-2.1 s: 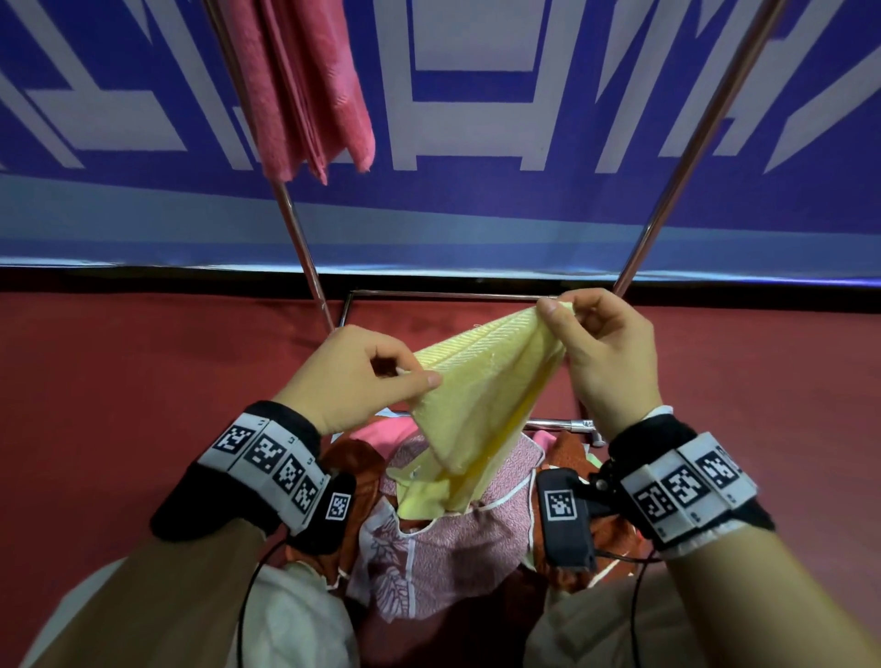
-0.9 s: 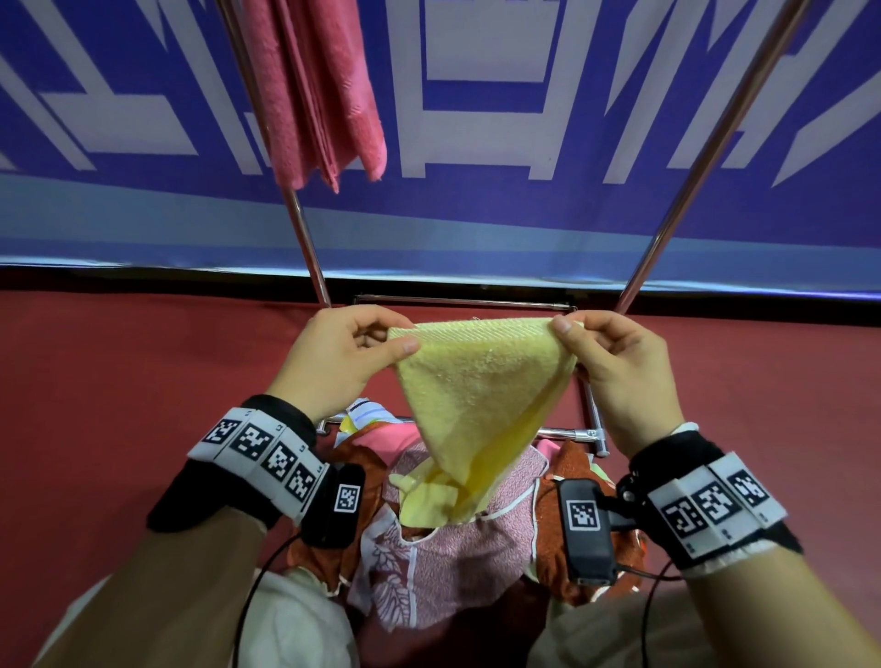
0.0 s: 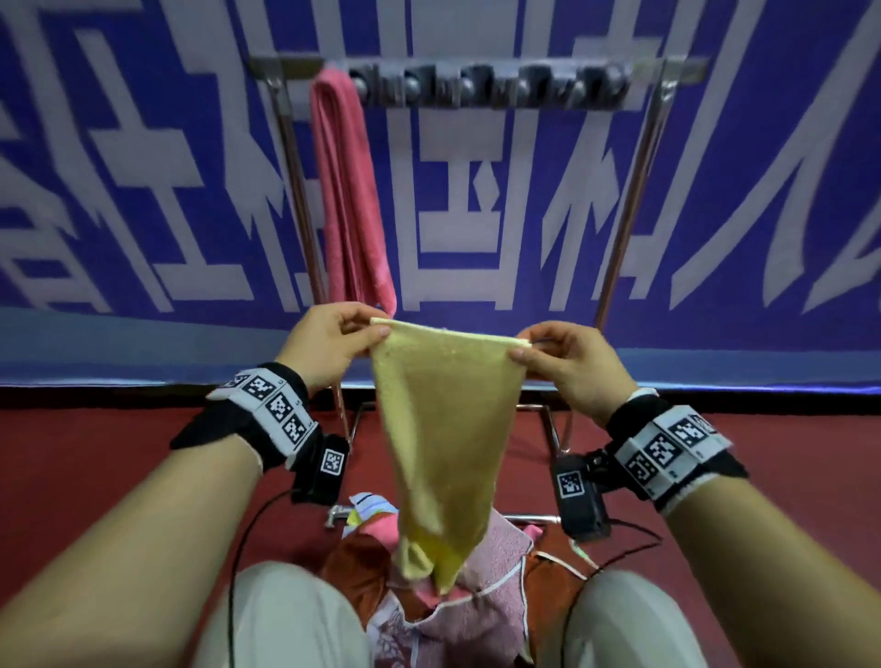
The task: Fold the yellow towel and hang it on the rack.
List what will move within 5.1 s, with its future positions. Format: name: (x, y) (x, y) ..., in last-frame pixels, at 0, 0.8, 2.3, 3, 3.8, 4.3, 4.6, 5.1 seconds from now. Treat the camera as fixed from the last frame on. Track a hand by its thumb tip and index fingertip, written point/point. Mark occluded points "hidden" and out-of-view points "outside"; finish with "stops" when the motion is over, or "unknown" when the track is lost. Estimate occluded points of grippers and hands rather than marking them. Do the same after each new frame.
yellow towel: (445, 441) (445, 437) (437, 542) (440, 539) (439, 535) (439, 536) (439, 534) (441, 529)
left hand: (385, 331)/(391, 326) (267, 40)/(295, 42) (415, 456)/(415, 455) (446, 456)/(444, 455) (447, 454)/(455, 456) (444, 465)/(429, 419) (447, 464)/(445, 448) (438, 443)/(441, 442)
right hand: (512, 351)/(514, 349) (611, 30)/(584, 45) (481, 462)/(484, 463) (454, 477)/(458, 461) (447, 470)/(461, 461) (463, 459)/(458, 452) (475, 448)/(467, 430) (471, 437)/(468, 422)

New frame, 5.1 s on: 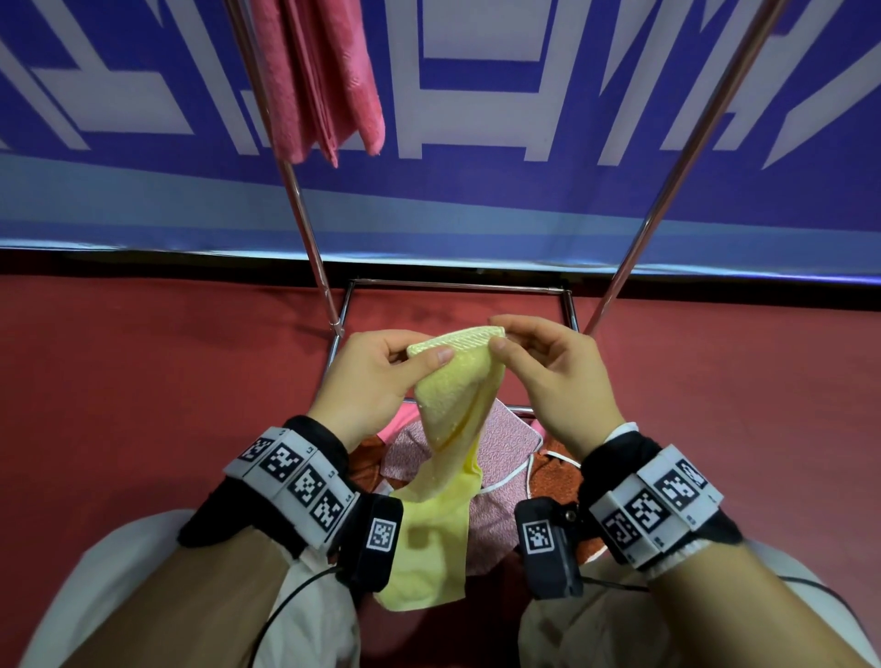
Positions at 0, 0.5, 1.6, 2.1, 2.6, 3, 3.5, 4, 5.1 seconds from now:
yellow towel: (445, 466) (443, 463) (463, 523) hidden (483, 526) (465, 419) (485, 391) (450, 391) (459, 383)
left hand: (445, 350)/(448, 348) (448, 353)/(451, 338) outside unknown
right hand: (493, 342)/(490, 321) (494, 346)/(496, 323) outside unknown

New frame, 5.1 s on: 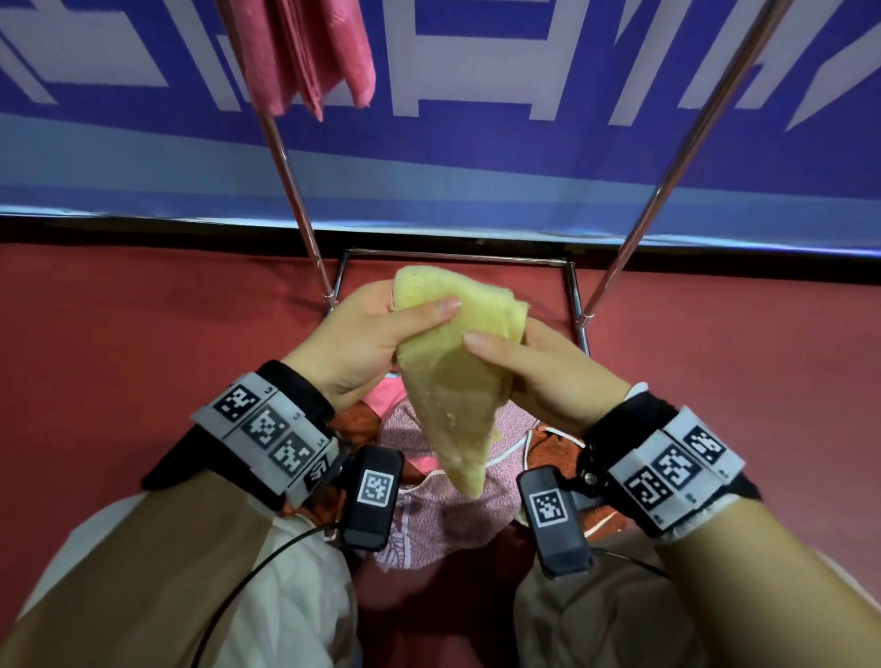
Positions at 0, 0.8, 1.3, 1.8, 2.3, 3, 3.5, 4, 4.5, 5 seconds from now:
yellow towel: (456, 362) (458, 345) (453, 342) (454, 341) (467, 354) (463, 324) (459, 207) (442, 19) hidden hidden
left hand: (458, 305)/(468, 302) (455, 320)/(448, 332) (437, 298)/(453, 289) (446, 299)/(450, 292) (440, 302)/(441, 282) (494, 371)/(482, 308) (499, 363)/(481, 321) (430, 412)/(418, 392) (404, 43)/outside unknown
right hand: (457, 341)/(440, 332) (524, 256)/(459, 274) (529, 254)/(444, 267) (520, 262)/(434, 281) (523, 260)/(439, 276) (634, 132)/(444, 223) unknown

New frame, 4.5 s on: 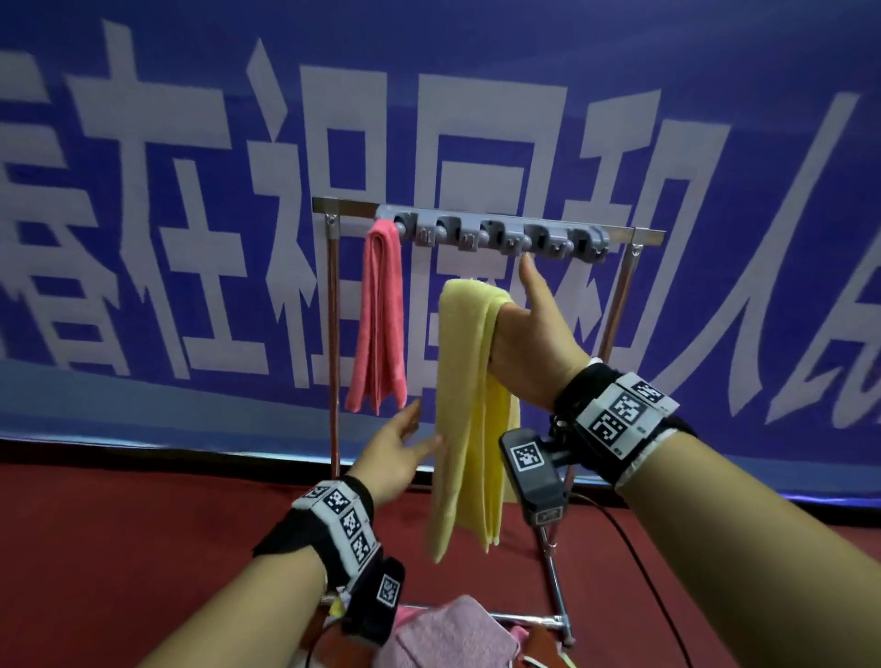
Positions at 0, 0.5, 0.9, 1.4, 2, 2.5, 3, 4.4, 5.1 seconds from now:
yellow towel: (471, 406) (442, 346) (419, 298) (413, 286) (412, 290) (410, 294) (407, 293) (418, 289) (422, 298)
left hand: (443, 435)/(418, 399) (431, 238)/(446, 250) (408, 177)/(426, 210) (407, 185)/(425, 207) (402, 194)/(425, 217) (395, 199)/(425, 229) (396, 210)/(423, 227) (404, 253)/(436, 270) (410, 361)/(432, 377)
right hand: (522, 261)/(449, 299) (462, 200)/(417, 269) (433, 160)/(393, 212) (416, 179)/(389, 217) (397, 195)/(395, 234) (397, 203)/(389, 236) (404, 206)/(390, 247) (446, 264)/(414, 274) (427, 373)/(416, 380)

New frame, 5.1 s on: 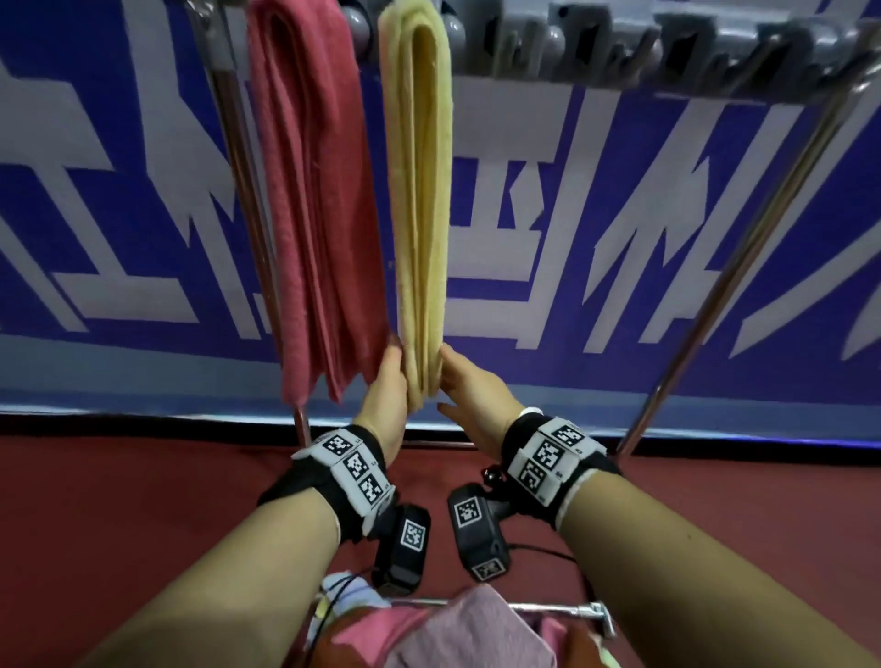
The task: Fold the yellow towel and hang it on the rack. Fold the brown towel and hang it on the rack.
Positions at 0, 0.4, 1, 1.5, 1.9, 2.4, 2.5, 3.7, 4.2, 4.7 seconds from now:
yellow towel: (417, 207) (422, 390) stops
brown towel with orange trim: (578, 647) (578, 647) (578, 647) outside outside outside outside outside outside outside
left hand: (402, 329)/(440, 347) (413, 515)/(423, 521) outside outside outside/(536, 628) (581, 555)/(589, 531) (595, 527)/(596, 498) outside (426, 640)/(425, 641) outside/(478, 601)
right hand: (432, 345)/(414, 352) (488, 534)/(474, 543) outside outside (561, 666)/(556, 662) (611, 556)/(618, 568) (633, 535)/(650, 559) (786, 536)/(775, 560) (633, 578)/(637, 597) (536, 651)/(546, 650)

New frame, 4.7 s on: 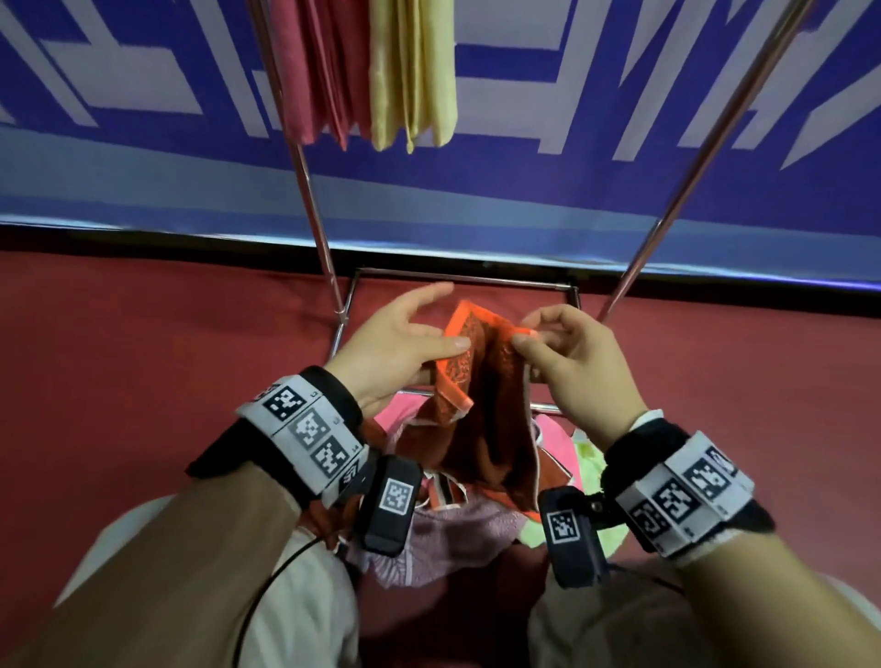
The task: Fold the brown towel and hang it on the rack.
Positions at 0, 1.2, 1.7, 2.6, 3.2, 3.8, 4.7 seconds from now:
brown towel with orange trim: (482, 413) (493, 412) (488, 414) (487, 413) (486, 412) (498, 400) (523, 397)
left hand: (464, 346)/(466, 297) (472, 332)/(469, 332) (489, 337)/(492, 334) (490, 334)/(468, 346) (488, 340)/(467, 347) (501, 339)/(476, 344) (458, 318)/(447, 320)
right hand: (515, 337)/(523, 331) (501, 330)/(496, 341) (502, 337)/(497, 316) (493, 338)/(491, 328) (492, 345)/(494, 328) (536, 307)/(531, 299) (599, 281)/(597, 275)

